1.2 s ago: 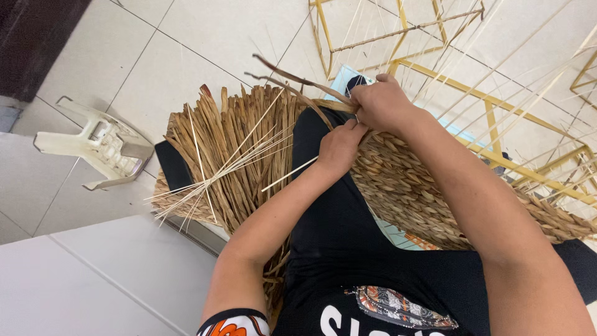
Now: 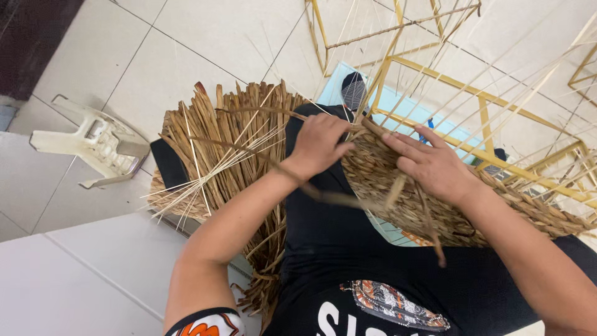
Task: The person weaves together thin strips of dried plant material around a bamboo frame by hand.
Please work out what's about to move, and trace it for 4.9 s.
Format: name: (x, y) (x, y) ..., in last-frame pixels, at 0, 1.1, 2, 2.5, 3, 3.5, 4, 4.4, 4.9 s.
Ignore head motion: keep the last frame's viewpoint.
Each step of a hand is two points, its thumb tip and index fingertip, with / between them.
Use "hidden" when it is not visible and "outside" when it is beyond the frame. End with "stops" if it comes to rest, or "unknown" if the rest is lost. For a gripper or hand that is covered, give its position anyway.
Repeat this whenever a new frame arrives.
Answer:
woven basket on yellow frame: (457, 168) (469, 169) (475, 165) (471, 165) (474, 167) (476, 174) (480, 179) (483, 178) (484, 185)
long tan dried plant strip: (317, 194) (307, 219) (307, 219) (291, 210) (288, 206) (284, 205) (277, 192) (296, 163) (297, 158)
short brown dried plant strip: (429, 224) (418, 238) (378, 201) (366, 213) (363, 211) (367, 220) (368, 220) (397, 197) (436, 166)
thin dried plant strip: (271, 110) (296, 79) (353, 73) (359, 66) (346, 89) (371, 169) (397, 254) (393, 243) (392, 248)
left hand: (346, 146)/(343, 134) (362, 102)/(362, 103) (359, 115)/(367, 102) (362, 108)/(369, 102) (367, 113)/(365, 106) (367, 124)/(374, 122) (367, 132)/(378, 131) (385, 135)/(383, 127) (381, 136)/(383, 131)
right hand: (408, 173)/(408, 168) (386, 180)/(396, 172) (395, 125)/(388, 114) (372, 125)/(369, 117) (373, 121)/(377, 116) (398, 172)/(395, 150) (397, 200)/(404, 183) (367, 162)/(370, 157) (380, 152)/(382, 146)

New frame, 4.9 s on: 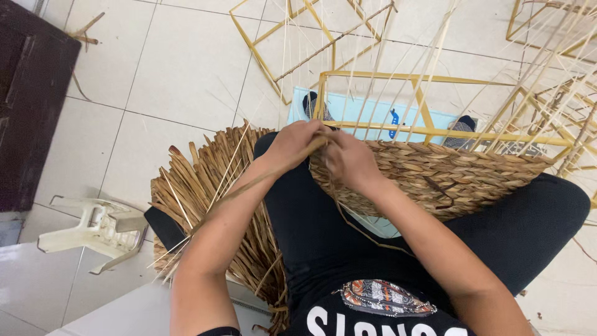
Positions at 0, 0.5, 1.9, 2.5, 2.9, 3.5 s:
long tan dried plant strip: (257, 182) (444, 141) (468, 184) (490, 182) (484, 181) (499, 182)
short brown dried plant strip: (382, 148) (406, 107) (343, 218) (383, 186) (412, 169) (362, 173)
left hand: (325, 138)/(325, 133) (332, 136)/(326, 129) (335, 138)/(337, 136) (336, 136)/(336, 130) (338, 138)/(337, 131) (331, 131)/(335, 123)
right hand: (329, 153)/(329, 146) (469, 131)/(485, 110) (363, 129)/(364, 130) (358, 147)/(364, 143) (362, 137)/(361, 135) (352, 131)/(352, 132)

